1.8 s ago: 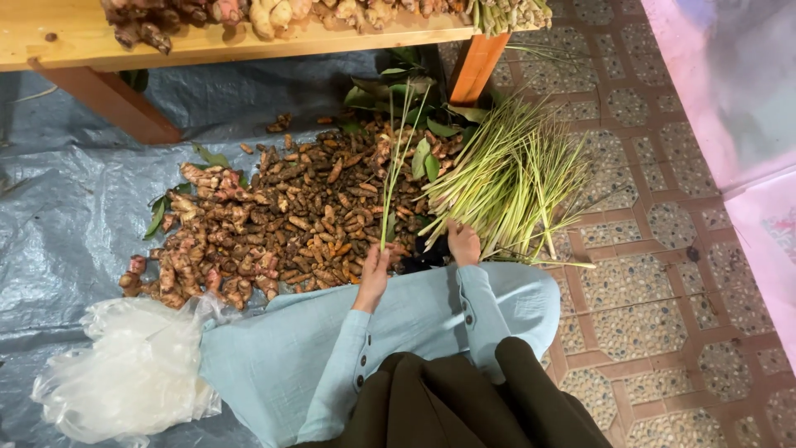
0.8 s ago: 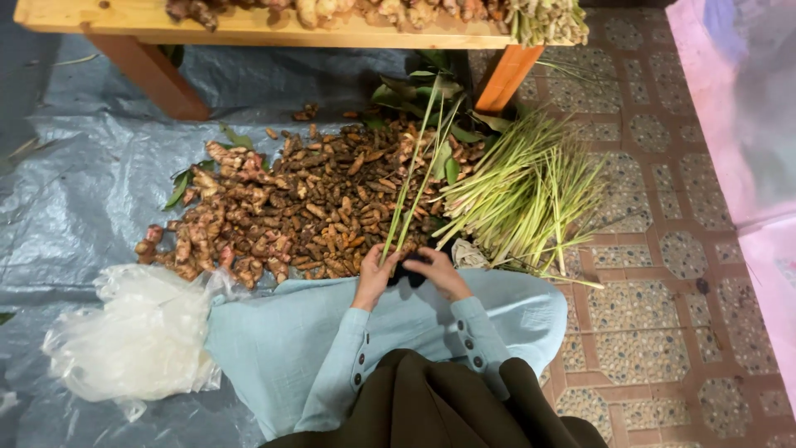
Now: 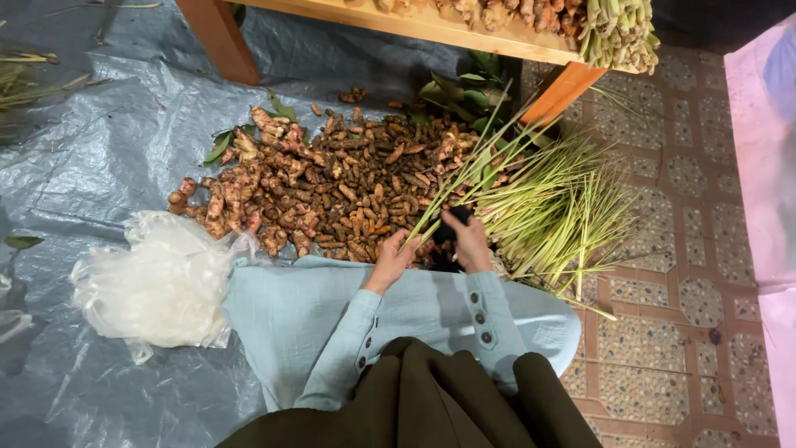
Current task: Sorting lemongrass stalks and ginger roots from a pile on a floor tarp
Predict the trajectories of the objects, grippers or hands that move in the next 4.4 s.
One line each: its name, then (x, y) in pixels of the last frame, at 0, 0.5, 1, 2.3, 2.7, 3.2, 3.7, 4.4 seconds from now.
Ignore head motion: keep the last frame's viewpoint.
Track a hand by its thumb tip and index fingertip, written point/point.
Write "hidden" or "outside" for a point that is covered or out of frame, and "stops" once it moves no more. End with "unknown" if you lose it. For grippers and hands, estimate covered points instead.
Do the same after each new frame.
bunch of lemongrass stalks: (465, 178) (398, 155) (437, 163) (423, 177) (403, 162) (431, 169) (464, 184) (432, 156)
black cloth: (450, 224) (425, 239) (419, 257) (438, 257) (439, 248) (422, 255) (432, 255) (432, 254)
left hand: (419, 239)/(419, 244) (405, 215)/(420, 220) (418, 237)/(422, 236) (425, 253)/(420, 247) (410, 244)/(410, 239) (415, 249)/(417, 240) (424, 254)/(421, 255) (419, 240)/(423, 245)
right hand: (440, 210)/(446, 210) (404, 234)/(409, 238) (414, 254)/(410, 249) (428, 246)/(431, 256) (463, 225)/(454, 232) (421, 241)/(424, 236) (427, 234)/(433, 226) (422, 242)/(423, 235)

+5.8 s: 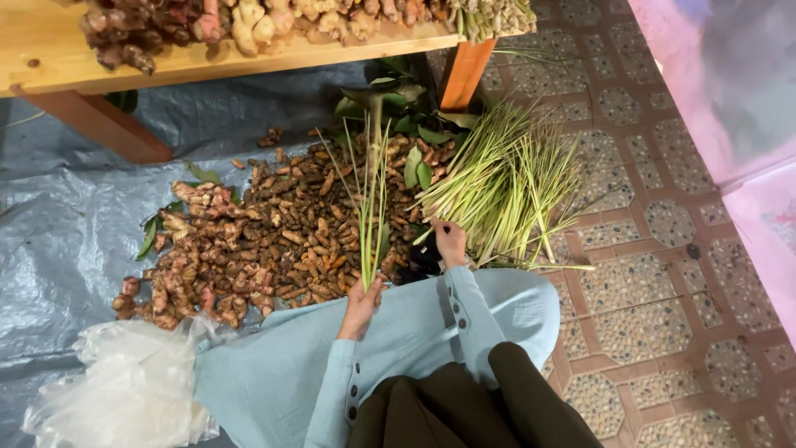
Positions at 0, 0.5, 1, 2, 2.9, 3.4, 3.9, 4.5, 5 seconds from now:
bunch of lemongrass stalks: (369, 212) (356, 206) (363, 199) (358, 200) (330, 205) (343, 213) (343, 210) (352, 209) (341, 200)
black cloth: (425, 254) (425, 254) (393, 292) (394, 267) (379, 288) (409, 264) (424, 227) (378, 309) (375, 269)
left hand: (378, 279)/(383, 278) (381, 269)/(383, 276) (384, 269)/(382, 263) (373, 273)/(378, 280) (369, 270)/(375, 260) (371, 275)/(373, 273) (380, 273)/(377, 271) (379, 277)/(369, 270) (366, 272)/(362, 270)
right hand: (432, 219)/(434, 226) (405, 228)/(408, 232) (371, 283)/(374, 284) (384, 251)/(386, 244) (382, 277)/(374, 256) (411, 245)/(411, 244) (426, 204)/(437, 214) (359, 300)/(361, 295) (371, 270)/(374, 259)

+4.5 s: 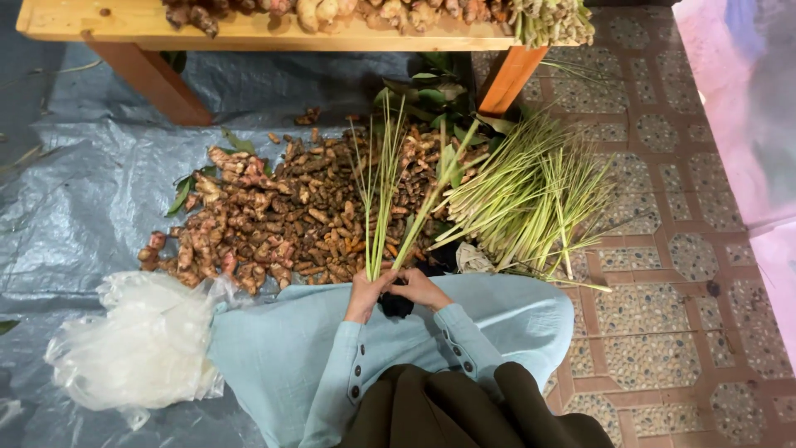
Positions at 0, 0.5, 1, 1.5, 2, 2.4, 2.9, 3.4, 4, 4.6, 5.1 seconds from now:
bunch of lemongrass stalks: (382, 199) (372, 189) (396, 196) (398, 193) (398, 190) (398, 190) (369, 191) (372, 185) (358, 182) (476, 147) (586, 128)
black cloth: (397, 300) (400, 261) (417, 250) (451, 217) (429, 236) (431, 234) (402, 264) (400, 281) (412, 270) (439, 259) (439, 259)
left hand: (398, 270)/(390, 262) (387, 263)/(383, 261) (400, 269)/(399, 265) (407, 267)/(404, 261) (407, 265)/(405, 262) (406, 263)/(404, 262) (389, 245)/(387, 263) (390, 248)/(388, 243) (395, 251)/(391, 257) (442, 242)/(432, 232) (499, 230)/(504, 193)
right hand: (378, 289)/(380, 285) (393, 262)/(396, 251) (402, 230)/(412, 235) (455, 199)/(462, 198) (439, 215)/(427, 232) (450, 224)/(440, 227) (393, 251)/(399, 248) (399, 273)/(397, 242) (419, 255)/(413, 253) (428, 240)/(429, 221) (499, 209)/(504, 199)

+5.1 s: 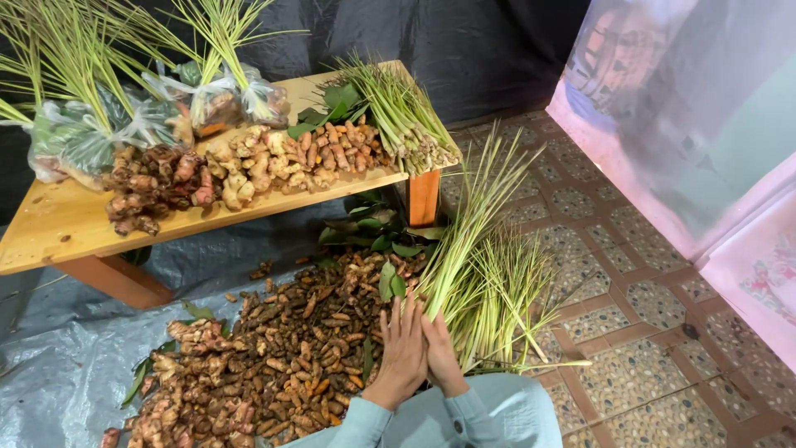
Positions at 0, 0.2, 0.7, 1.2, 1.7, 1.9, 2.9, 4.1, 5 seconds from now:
bunch of lemongrass stalks: (465, 230) (462, 146) (384, 74) (393, 101) (394, 115) (394, 115) hidden hidden hidden
black cloth: (398, 377) (398, 377) (398, 377) (398, 377) (398, 377) (398, 377) (404, 384) (445, 385) (369, 395)
left hand: (427, 336)/(420, 300) (432, 331)/(420, 293) (379, 326)/(379, 305) (354, 309)/(352, 288) (352, 308)/(348, 288) (354, 344)/(349, 324) (388, 392)/(383, 376) (423, 379)/(418, 369) (351, 404)/(360, 383)
right hand: (422, 315)/(433, 303) (435, 241)/(427, 237) (406, 98)/(407, 96) (389, 128)/(400, 106) (400, 162)/(406, 142) (400, 234)/(401, 225) (420, 377)/(418, 375) (456, 372)/(455, 368) (355, 401)/(364, 393)

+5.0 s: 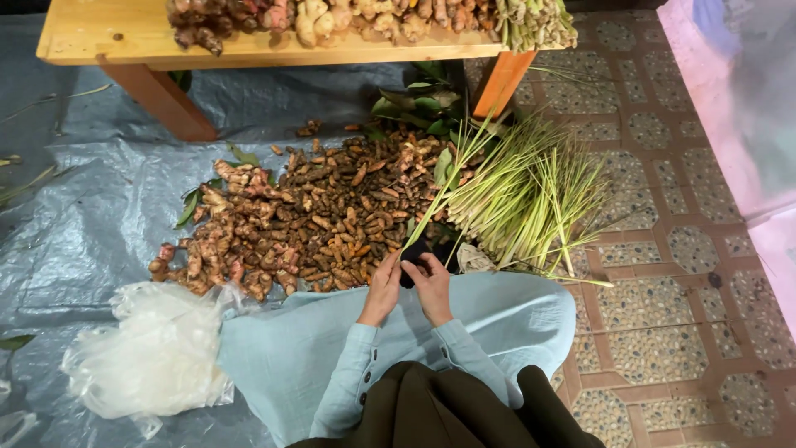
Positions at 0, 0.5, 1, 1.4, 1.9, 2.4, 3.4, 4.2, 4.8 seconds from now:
bunch of lemongrass stalks: (448, 187) (452, 200) (451, 204) (454, 206) (459, 187) (435, 172) (469, 188) (440, 152) (351, 170)
black cloth: (415, 259) (443, 231) (417, 250) (431, 235) (413, 266) (411, 272) (441, 227) (418, 258) (414, 265)
left hand: (398, 262)/(407, 248) (403, 267)/(411, 251) (404, 255)/(412, 244) (392, 245)/(404, 238) (399, 239)/(409, 231) (409, 250)/(412, 230) (412, 254)/(418, 239) (414, 236)/(407, 225) (382, 208)/(389, 201)
right hand: (400, 261)/(409, 257) (443, 208)/(460, 203) (414, 234)/(416, 227) (432, 219)/(438, 206) (406, 256)/(406, 240) (404, 260)/(399, 253) (435, 204)/(439, 208) (407, 241)/(408, 240) (402, 256)/(400, 238)

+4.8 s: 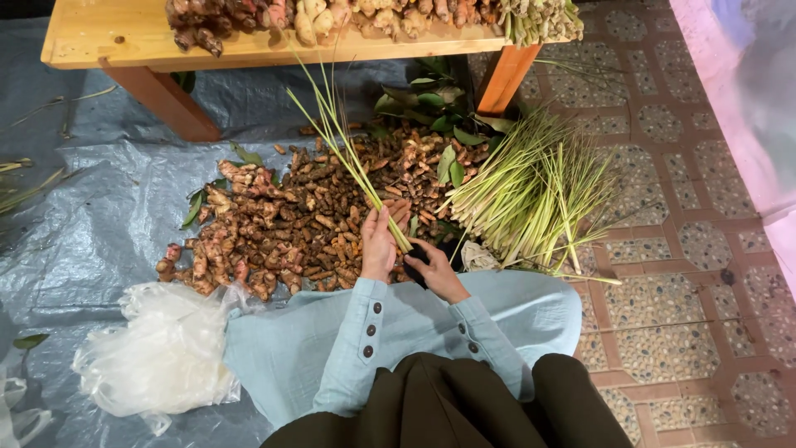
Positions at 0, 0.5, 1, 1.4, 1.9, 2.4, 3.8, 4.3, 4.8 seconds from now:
bunch of lemongrass stalks: (354, 168) (345, 167) (342, 164) (375, 100) (416, 59) outside hidden hidden hidden
black cloth: (418, 264) (425, 255) (417, 254) (435, 244) (467, 223) hidden (517, 154) (479, 241) (533, 221)
left hand: (385, 206)/(392, 199) (385, 205)/(392, 200) (386, 203)/(390, 194) (414, 173)/(429, 167) (446, 141)/(461, 133) (504, 75)/(492, 45) (450, 180)/(450, 170) (458, 223)/(456, 215) (467, 223)/(467, 213)
right hand: (406, 254)/(404, 236) (428, 236)/(421, 259) (412, 249)/(415, 228) (432, 225)/(444, 212) (476, 209)/(460, 191) (505, 80)/(512, 68) (523, 128)/(525, 115) (480, 242)/(493, 231) (547, 216)/(563, 205)

